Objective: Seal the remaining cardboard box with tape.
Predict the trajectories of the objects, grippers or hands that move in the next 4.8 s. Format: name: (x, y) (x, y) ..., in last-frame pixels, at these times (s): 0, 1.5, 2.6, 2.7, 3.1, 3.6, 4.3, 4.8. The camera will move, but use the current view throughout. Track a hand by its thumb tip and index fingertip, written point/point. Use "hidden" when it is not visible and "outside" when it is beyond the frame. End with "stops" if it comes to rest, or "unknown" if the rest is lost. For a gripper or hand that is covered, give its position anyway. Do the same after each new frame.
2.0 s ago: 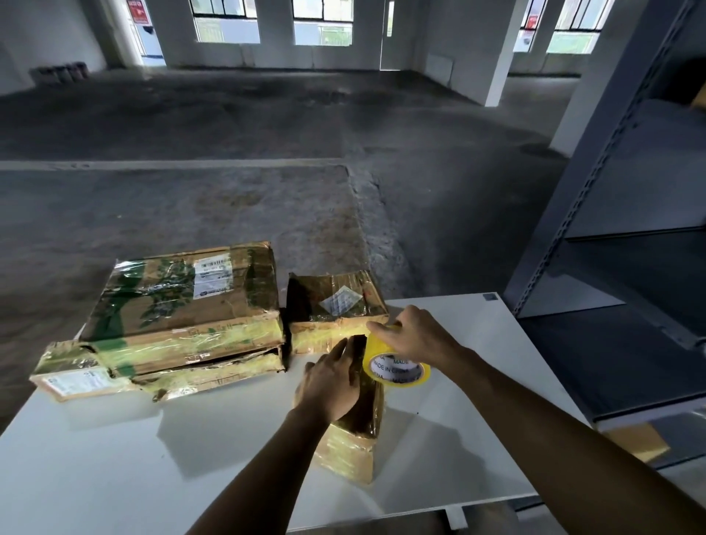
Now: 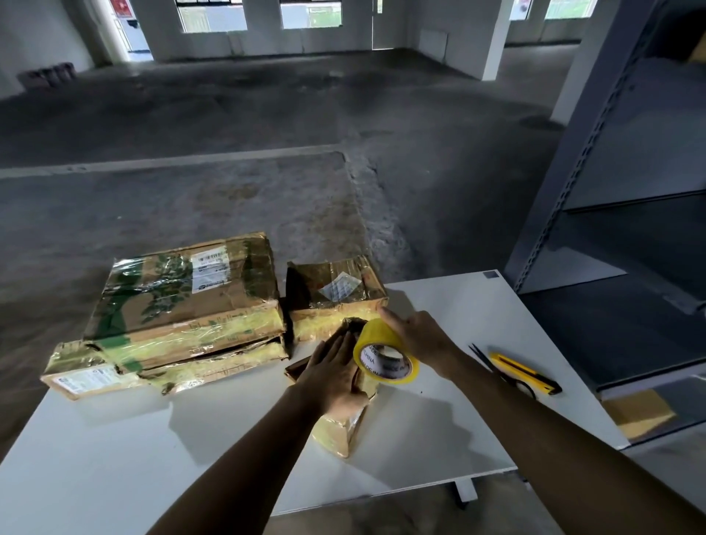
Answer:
small taped cardboard box: (336, 397) (351, 438) (347, 437) (346, 435) (333, 431) (312, 414) (315, 408) (357, 377)
yellow tape roll: (386, 354) (341, 394) (367, 396) (391, 395) (398, 406) (368, 390) (418, 426) (392, 330)
left hand: (368, 392)/(367, 334) (301, 408)/(314, 408) (354, 425)/(316, 379) (354, 425)/(314, 377) (392, 440)/(379, 399) (374, 428)/(348, 379) (368, 418)/(346, 392) (334, 347)/(344, 357)
right hand: (380, 306)/(396, 338) (331, 367)/(365, 382) (351, 362)/(390, 375) (365, 358)/(401, 370) (381, 363)/(416, 381) (369, 353)/(383, 390) (404, 390)/(438, 411) (395, 287)/(403, 302)

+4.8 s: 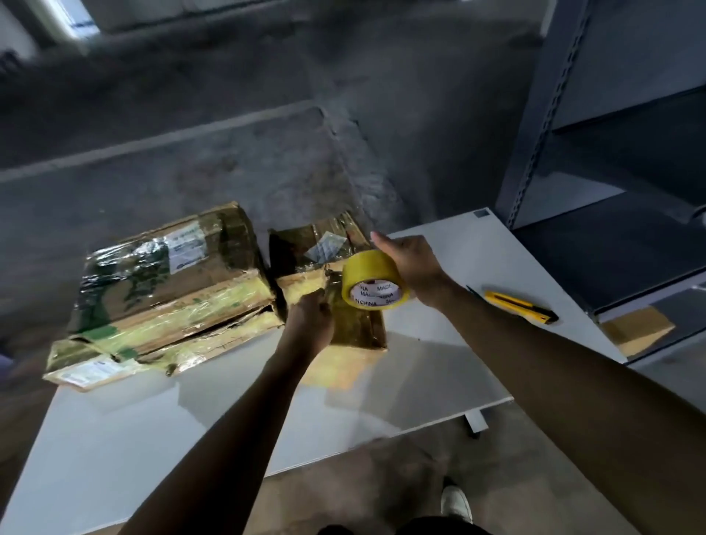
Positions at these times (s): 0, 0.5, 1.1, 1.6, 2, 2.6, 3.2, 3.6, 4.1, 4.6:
small taped cardboard box: (346, 333) (337, 353) (334, 350) (333, 356) (331, 356) (313, 343) (367, 358) (377, 362) (377, 355) (377, 355)
yellow tape roll: (374, 282) (327, 295) (356, 288) (339, 287) (350, 275) (377, 295) (334, 317) (339, 326) (347, 331) (353, 330)
left hand: (319, 308)/(331, 316) (308, 322)/(309, 331) (329, 324)/(323, 297) (372, 328)/(346, 296) (364, 328)/(332, 294) (332, 316)/(335, 283) (307, 349)/(326, 331) (298, 352)/(316, 342) (365, 313)/(355, 292) (381, 316)/(371, 302)
right hand: (372, 238)/(382, 252) (323, 261)/(323, 267) (333, 243)/(345, 272) (343, 245)/(341, 273) (335, 227)/(347, 246) (375, 248)/(378, 270) (317, 303)/(338, 294) (340, 306)/(339, 294) (415, 304)/(418, 302) (476, 317)/(486, 306)

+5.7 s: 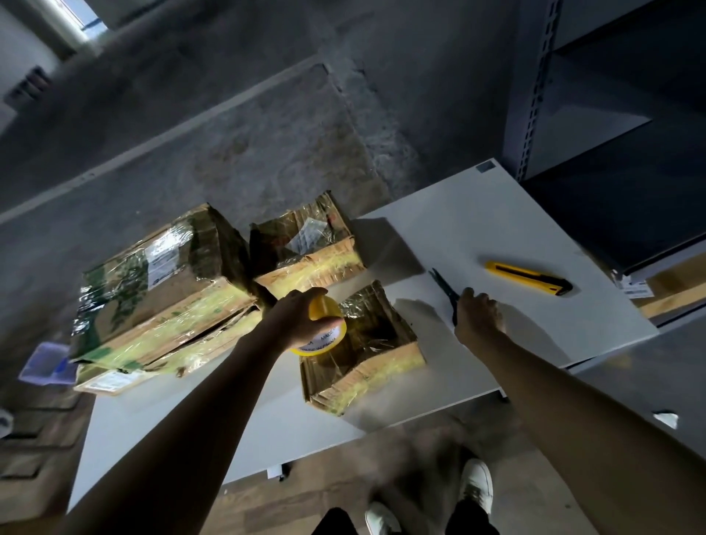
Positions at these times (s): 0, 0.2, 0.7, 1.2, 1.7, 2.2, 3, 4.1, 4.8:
yellow tape roll: (318, 328) (315, 328) (315, 326) (283, 317) (284, 306) (294, 302) (292, 291) (259, 291) (343, 256)
black scissors: (453, 299) (450, 299) (375, 281) (337, 323) (315, 381) (324, 368) (317, 367) (328, 331) (421, 276)
left hand: (341, 321)/(323, 288) (333, 325)/(305, 286) (306, 340)/(295, 298) (279, 332)/(278, 313) (281, 316)/(283, 297) (294, 312)/(294, 294) (288, 296)/(287, 290) (247, 294)/(259, 280) (335, 257)/(336, 262)
right hand: (462, 319)/(470, 299) (457, 320)/(463, 306) (368, 291)/(379, 286) (342, 345)/(351, 310) (319, 398)/(335, 393) (317, 382)/(346, 357) (319, 379)/(341, 355) (324, 357)/(351, 328) (435, 293)/(436, 283)

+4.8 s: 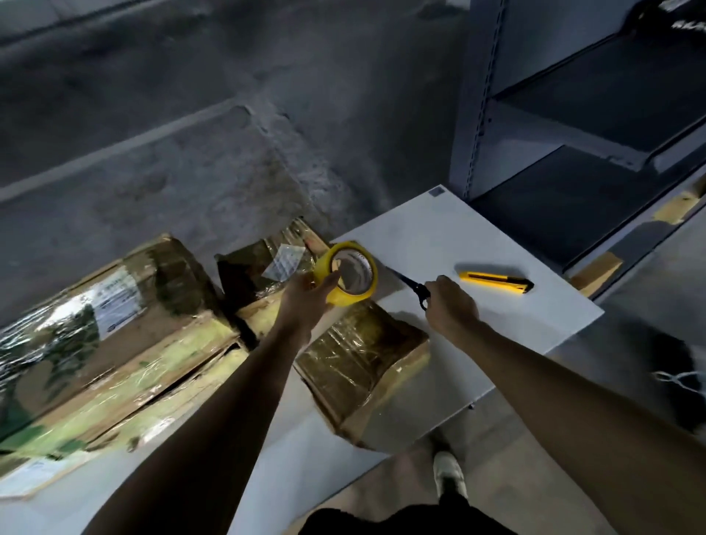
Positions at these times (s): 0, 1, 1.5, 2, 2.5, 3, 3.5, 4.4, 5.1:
small taped cardboard box: (362, 366) (362, 366) (362, 366) (359, 359) (323, 329) (311, 346) (312, 346) (323, 358) (324, 378)
yellow tape roll: (346, 274) (424, 278) stops
black scissors: (416, 288) (434, 311) stops
left hand: (340, 274)/(340, 280) (389, 272)/(381, 276) (334, 311)/(320, 314) (323, 342)/(320, 377) (280, 347)/(280, 337) (256, 378)/(262, 368) (255, 367)/(252, 338) (308, 314)/(303, 304) (334, 308)/(329, 294)
right hand: (432, 302)/(429, 293) (438, 274)/(446, 281) (382, 284)/(400, 296) (350, 314)/(374, 321) (332, 298)/(343, 283) (333, 320)/(358, 293) (340, 300)/(353, 295) (346, 302)/(348, 312) (337, 320)/(342, 321)

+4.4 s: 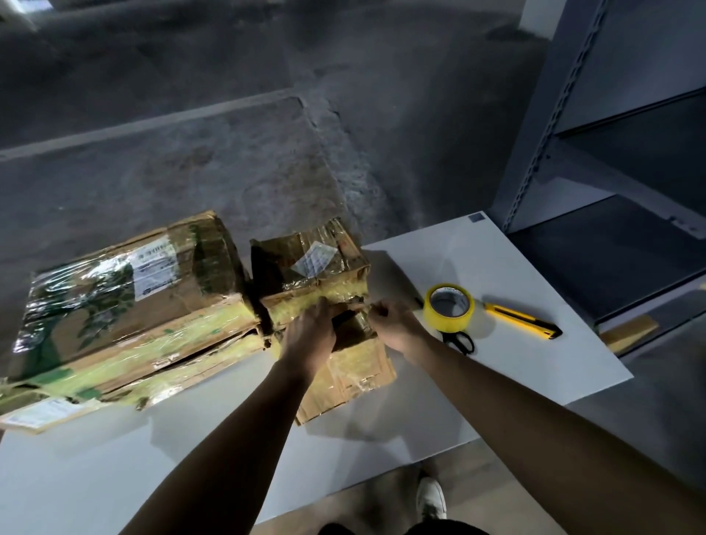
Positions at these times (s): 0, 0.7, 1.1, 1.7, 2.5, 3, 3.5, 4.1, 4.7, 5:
small taped cardboard box: (336, 362) (335, 382) (336, 378) (342, 353) stops
yellow tape roll: (449, 308) (449, 308) (449, 308) (449, 308) (449, 308) (448, 304) (415, 264) (354, 258) (263, 282) (268, 296)
left hand: (330, 316)/(327, 305) (357, 315)/(354, 300) (355, 317)/(354, 298) (374, 335)/(368, 292) (372, 309)/(376, 299) (373, 304)/(382, 277) (396, 268)/(382, 240) (344, 247)/(329, 233) (246, 276)/(266, 277) (249, 297)/(262, 289)
right hand: (369, 311)/(370, 322) (357, 327)/(362, 329) (362, 316)/(369, 322) (374, 296)/(382, 309) (414, 290)/(417, 298) (435, 320)/(437, 296) (408, 271)/(412, 256) (359, 241)/(350, 257) (263, 290)/(249, 284) (274, 282)/(252, 285)

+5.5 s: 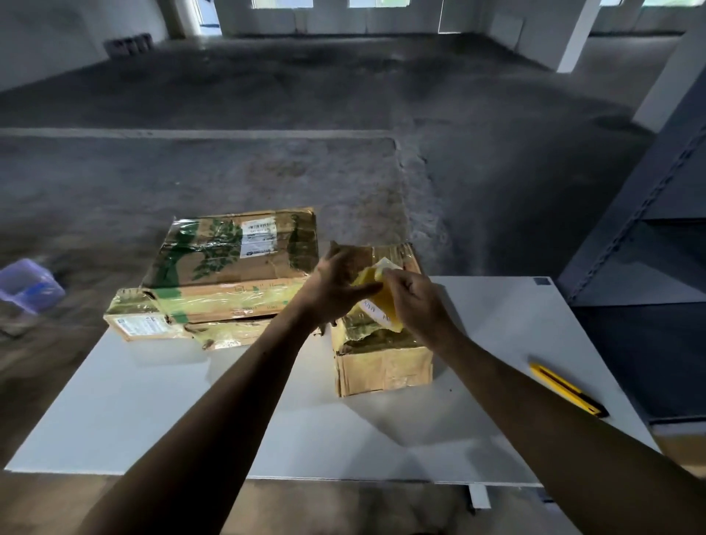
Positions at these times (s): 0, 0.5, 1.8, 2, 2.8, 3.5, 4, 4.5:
yellow tape roll: (378, 298) (395, 296) (397, 314) (396, 319) (376, 294) (392, 297) (392, 305) (394, 319)
left hand: (379, 281)/(371, 260) (388, 283)/(393, 282) (380, 283)/(384, 283) (382, 277)/(381, 283) (356, 258)/(349, 257) (294, 248)/(305, 249) (295, 324)/(297, 330) (318, 347)/(318, 354)
right hand: (389, 266)/(383, 289) (399, 257)/(407, 286) (398, 269)/(410, 297) (401, 267)/(408, 290) (382, 254)/(392, 253) (369, 281)/(399, 294) (367, 281)/(400, 293) (369, 299)/(402, 307)

